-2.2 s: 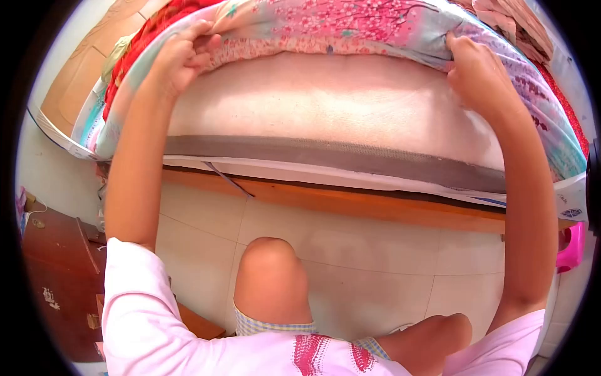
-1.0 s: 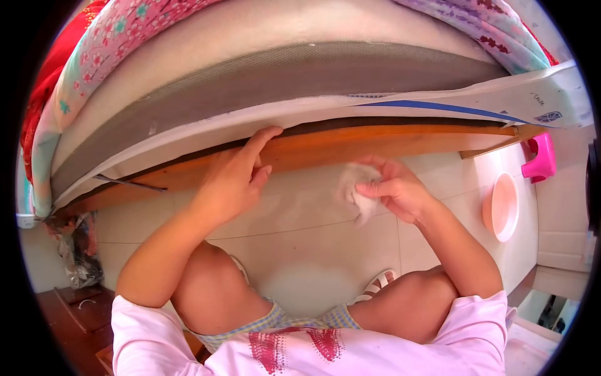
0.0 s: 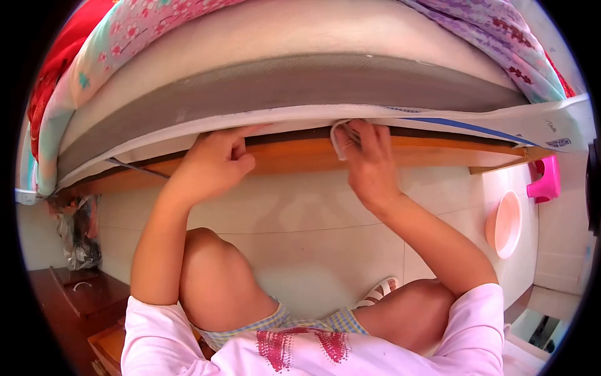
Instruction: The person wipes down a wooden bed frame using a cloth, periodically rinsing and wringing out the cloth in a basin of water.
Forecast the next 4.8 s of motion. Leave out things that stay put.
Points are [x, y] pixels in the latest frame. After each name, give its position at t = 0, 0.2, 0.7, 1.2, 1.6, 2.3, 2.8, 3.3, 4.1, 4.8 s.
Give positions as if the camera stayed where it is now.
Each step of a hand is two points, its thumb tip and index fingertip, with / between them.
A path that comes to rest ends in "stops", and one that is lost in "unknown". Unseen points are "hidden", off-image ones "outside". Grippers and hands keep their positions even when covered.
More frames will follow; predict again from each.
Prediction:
small white cloth: [342, 138] [318, 149] [331, 140] [306, 151] [230, 157] [226, 156] [175, 171] [179, 215] [150, 170] [178, 164]
left hand: [244, 162]/[265, 124] [231, 156]/[240, 131] [238, 146]/[230, 147] [236, 208]/[243, 191] [236, 305]/[246, 276] [237, 345]/[236, 306] [240, 343]/[237, 308] [178, 236]/[161, 208] [149, 173]/[139, 169] [178, 165]/[164, 171]
right hand: [354, 149]/[340, 130] [336, 156]/[318, 139] [337, 149]/[323, 128] [322, 152]/[300, 136] [250, 166]/[225, 149] [248, 159]/[213, 151] [192, 174]/[173, 167] [174, 200]/[176, 197] [216, 189]/[216, 187] [227, 187]/[226, 183]

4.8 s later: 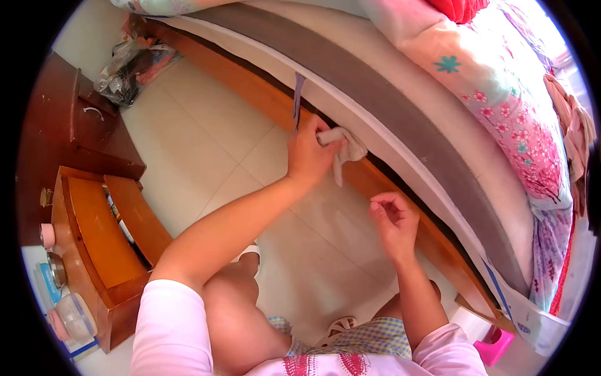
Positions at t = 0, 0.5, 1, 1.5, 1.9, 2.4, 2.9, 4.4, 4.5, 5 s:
small white cloth: [344, 147] [287, 107] [297, 113] [251, 79] [247, 82] [235, 67] [225, 65] [194, 35] [195, 37] [192, 54]
left hand: [341, 146]/[327, 137] [285, 93]/[271, 98] [297, 102]/[281, 108] [248, 70]/[239, 76] [251, 85]/[248, 79] [233, 61]/[226, 55] [232, 60]/[226, 59] [191, 39]/[192, 38] [199, 40]/[200, 38] [181, 50]/[178, 47]
right hand: [373, 206]/[373, 202] [375, 190]/[375, 187] [355, 166]/[356, 162] [283, 124]/[278, 118] [252, 93]/[244, 77] [251, 93]/[243, 87] [246, 90]/[238, 87] [241, 111]/[233, 105] stops

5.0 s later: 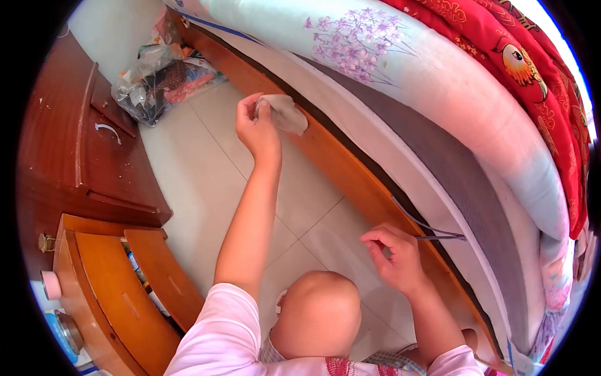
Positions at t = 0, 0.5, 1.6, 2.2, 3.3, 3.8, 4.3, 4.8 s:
small white cloth: [283, 114] [400, 231] hidden hidden outside stops
left hand: [264, 102]/[260, 95] [391, 206]/[389, 209] unknown
right hand: [372, 243]/[366, 239] [416, 243]/[428, 218] unknown

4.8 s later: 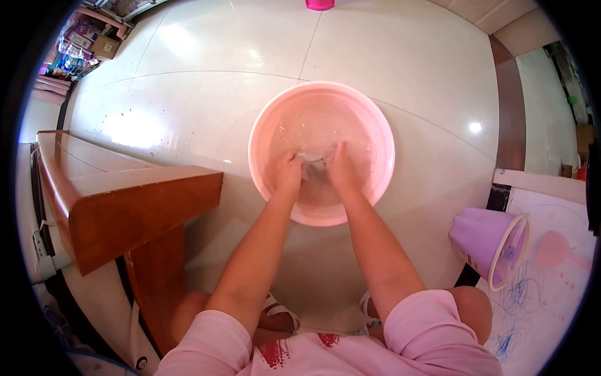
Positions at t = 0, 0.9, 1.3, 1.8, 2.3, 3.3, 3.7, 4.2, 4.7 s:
small white cloth: [315, 166] [310, 156] [316, 163] [326, 153] [325, 140] [315, 159] [329, 156] [335, 131] [339, 135]
pink plastic basin: [321, 153] [321, 153] [321, 153] [321, 153] [321, 153] [321, 153] [321, 153] [321, 154] [324, 137]
left hand: [307, 164]/[298, 149] [309, 170]/[301, 155] [297, 172]/[300, 158] [303, 161]/[303, 141] [320, 141]/[321, 139] [350, 177]/[312, 153] [322, 159]/[308, 149] [339, 224]/[354, 205] [338, 210]/[353, 191]
right hand: [335, 156]/[337, 150] [339, 152]/[339, 146] [333, 155]/[332, 152] [330, 137]/[331, 134] [328, 117]/[315, 120] [319, 139]/[317, 159] [325, 137]/[326, 143] [329, 124]/[333, 122] [334, 134]/[336, 127]

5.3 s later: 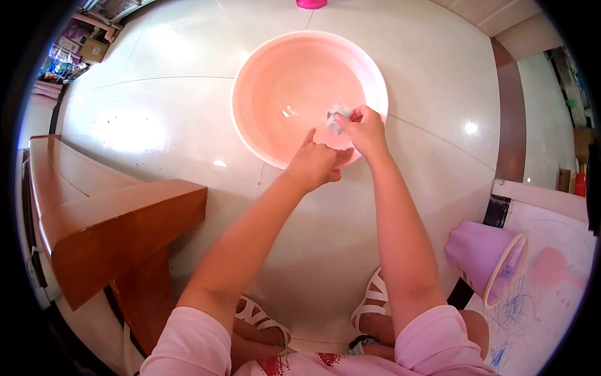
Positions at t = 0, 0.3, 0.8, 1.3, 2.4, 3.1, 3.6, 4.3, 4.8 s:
small white cloth: [338, 118] [330, 115] [208, 159] [93, 251] [35, 213] hidden [40, 257] [80, 195] [70, 195]
left hand: [331, 171]/[349, 154] [324, 156]/[333, 141] [206, 171]/[206, 165] [61, 257]/[69, 254] [67, 296]/[57, 284] unknown
right hand: [337, 117]/[349, 122] [333, 100]/[340, 97] [199, 155]/[205, 147] [109, 222]/[103, 225] [39, 234]/[46, 237] [46, 257]/[36, 250] [53, 261]/[41, 255] [83, 214]/[85, 196] [75, 217]/[74, 196]

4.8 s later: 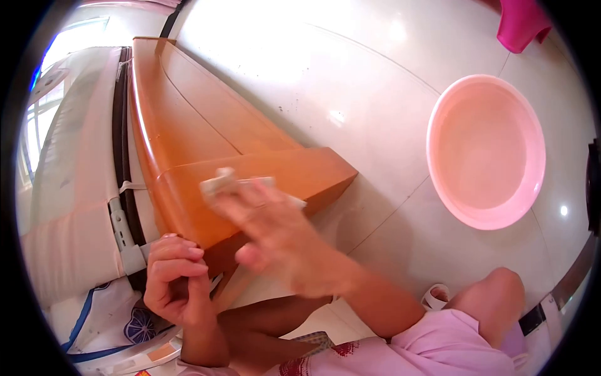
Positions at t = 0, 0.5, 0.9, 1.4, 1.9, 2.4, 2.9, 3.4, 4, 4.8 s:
small white cloth: [230, 186] [261, 172] [255, 179] [282, 159] [287, 153] [318, 145] [335, 153] [321, 151] [347, 156] [331, 192]
left hand: [201, 263]/[200, 269] [200, 261]/[204, 279] [321, 279]/[327, 277] [292, 265]/[296, 266] [295, 262]/[296, 268] [340, 254]/[356, 247] [342, 242]/[363, 235] [339, 243]/[361, 237] [323, 308]/[343, 299] [294, 276]/[302, 275]
right hand: [245, 229]/[232, 181] [271, 215]/[267, 177] [277, 217]/[251, 183] [282, 200]/[275, 165] [287, 180]/[284, 157] [312, 157]/[316, 150] [321, 167]/[324, 157] [324, 164]/[319, 154] [348, 167]/[348, 155] [318, 210]/[331, 189]

